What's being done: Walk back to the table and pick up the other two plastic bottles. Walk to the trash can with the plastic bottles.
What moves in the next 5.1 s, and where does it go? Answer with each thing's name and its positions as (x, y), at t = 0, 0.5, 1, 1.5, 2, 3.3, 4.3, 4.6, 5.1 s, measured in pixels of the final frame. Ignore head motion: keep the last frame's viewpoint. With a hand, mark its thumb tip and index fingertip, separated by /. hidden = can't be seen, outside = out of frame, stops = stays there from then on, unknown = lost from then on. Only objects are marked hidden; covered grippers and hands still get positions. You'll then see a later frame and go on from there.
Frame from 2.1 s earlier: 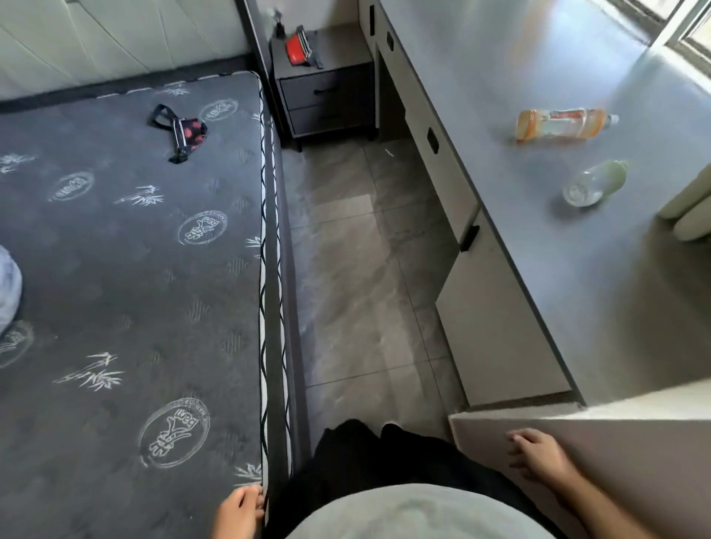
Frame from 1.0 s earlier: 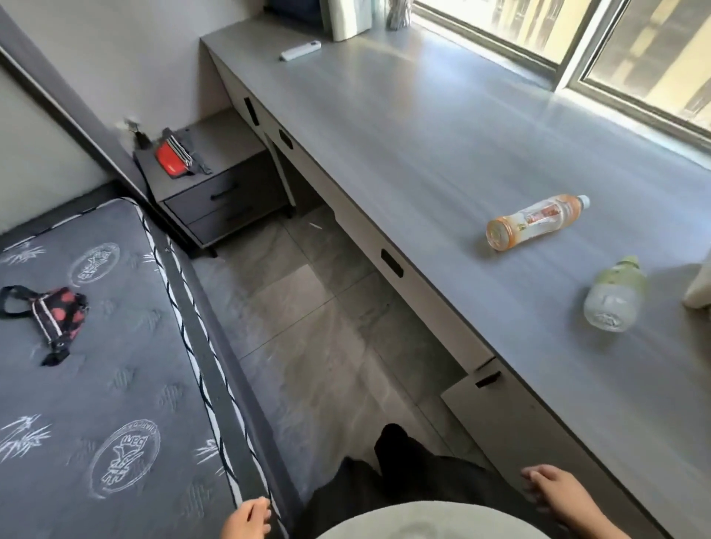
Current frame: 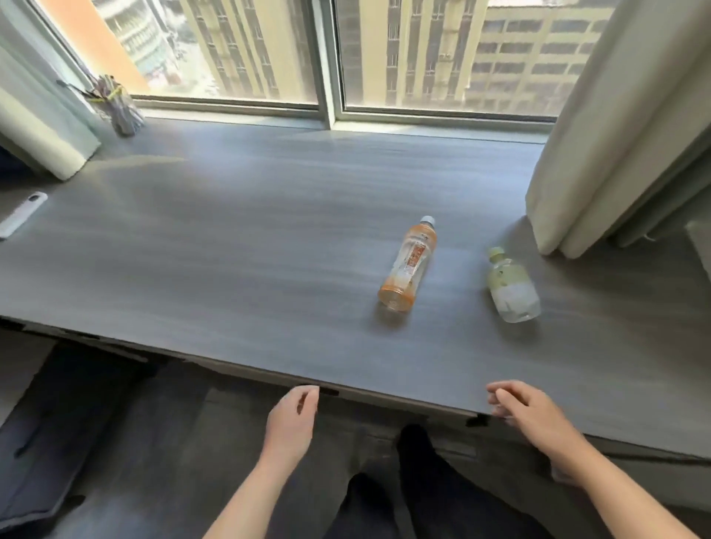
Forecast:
orange-labeled plastic bottle: (408, 266) (412, 261) (403, 271) (391, 292) (399, 337) (453, 513) outside outside outside
clear bottle with pale green label: (512, 288) (512, 288) (509, 286) (504, 293) (524, 369) outside outside outside outside
left hand: (311, 392)/(322, 391) (421, 278)/(392, 265) (416, 282)/(392, 274) (406, 300)/(384, 289) (415, 339)/(402, 332) outside/(455, 503) outside outside outside
right hand: (498, 394)/(484, 395) (524, 275)/(520, 271) (495, 279)/(530, 265) (482, 284)/(520, 272) (511, 339)/(516, 341) outside outside outside outside

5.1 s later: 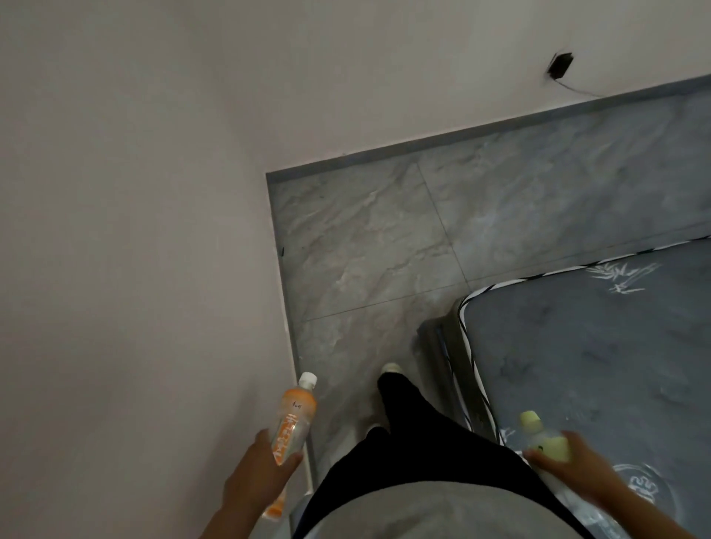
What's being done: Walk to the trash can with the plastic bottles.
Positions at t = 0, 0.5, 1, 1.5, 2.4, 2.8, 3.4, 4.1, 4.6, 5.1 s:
orange-labeled plastic bottle: (288, 442) (280, 355) (282, 247) (324, 173) (410, 75) hidden hidden (596, 25) (676, 1) outside
clear bottle with pale green label: (558, 461) (509, 327) (482, 284) (505, 250) (495, 185) hidden hidden outside outside outside
left hand: (302, 450)/(274, 437) (297, 361)/(271, 365) (291, 252)/(272, 249) (334, 176)/(319, 175) (413, 78)/(407, 76) unknown
right hand: (525, 463)/(556, 445) (483, 324)/(503, 316) (460, 276)/(481, 279) (485, 237)/(504, 251) (480, 182)/(484, 178) unknown

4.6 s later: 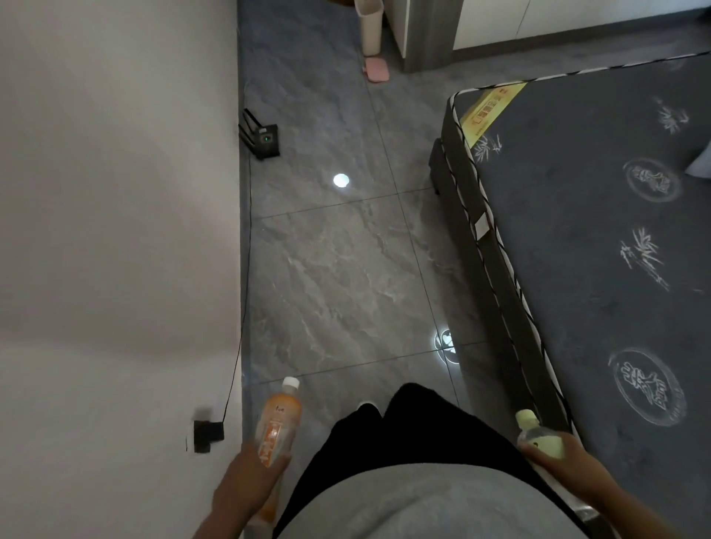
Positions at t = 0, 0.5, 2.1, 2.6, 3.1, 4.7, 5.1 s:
orange-labeled plastic bottle: (272, 445) (287, 328) hidden (265, 63) hidden hidden outside
clear bottle with pale green label: (553, 462) (518, 310) hidden (415, 61) hidden hidden outside
left hand: (292, 450)/(267, 444) (304, 335)/(276, 331) unknown
right hand: (517, 456)/(525, 449) (490, 301)/(501, 300) unknown

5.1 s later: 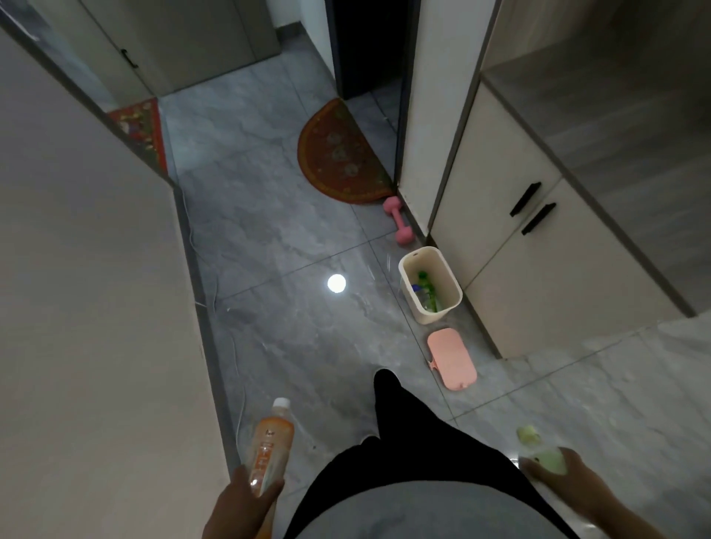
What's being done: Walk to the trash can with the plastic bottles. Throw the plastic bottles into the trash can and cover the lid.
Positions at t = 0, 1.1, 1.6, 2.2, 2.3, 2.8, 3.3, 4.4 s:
orange-labeled plastic bottle: (265, 463) (249, 254) (318, 225) (390, 240) (395, 247) (429, 287) (432, 278) (433, 280)
clear bottle with pale green label: (557, 477) (441, 370) (427, 314) (401, 291) (398, 291) (403, 302) (424, 287) (423, 285)
left hand: (286, 482)/(256, 481) (254, 253)/(244, 242) (326, 218)/(320, 209) (385, 231)/(398, 223) (390, 238)/(404, 231) (422, 278)/(440, 274) (422, 265)/(428, 260) (418, 256)/(423, 253)
right hand: (517, 464)/(546, 464) (416, 338)/(453, 356) (415, 279)/(447, 299) (402, 258)/(422, 284) (399, 260)/(420, 283) (402, 280)/(425, 293) (415, 274)/(439, 277) (436, 325)/(439, 332)

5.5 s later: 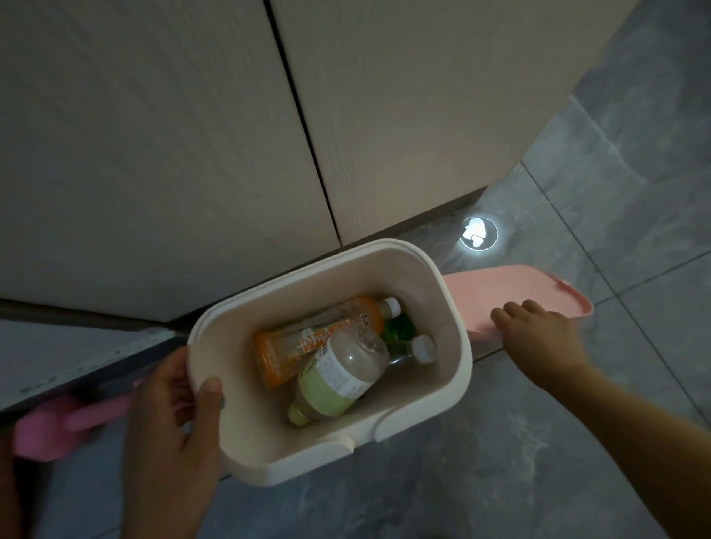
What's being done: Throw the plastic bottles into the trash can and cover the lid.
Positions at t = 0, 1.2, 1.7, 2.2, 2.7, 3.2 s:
pink trash can lid: (505, 300) (357, 336) (327, 354) (324, 364) (321, 358) (319, 350)
left hand: (224, 370)/(210, 344) (191, 389)/(216, 386) (209, 396)/(225, 402) (203, 400)/(209, 389) (202, 397)/(197, 371) (220, 409)/(212, 383)
right hand: (509, 330)/(497, 319) (416, 384)/(420, 349) (424, 354)/(436, 348) (426, 357)/(455, 324) (438, 348)/(455, 321) (430, 348)/(445, 323)

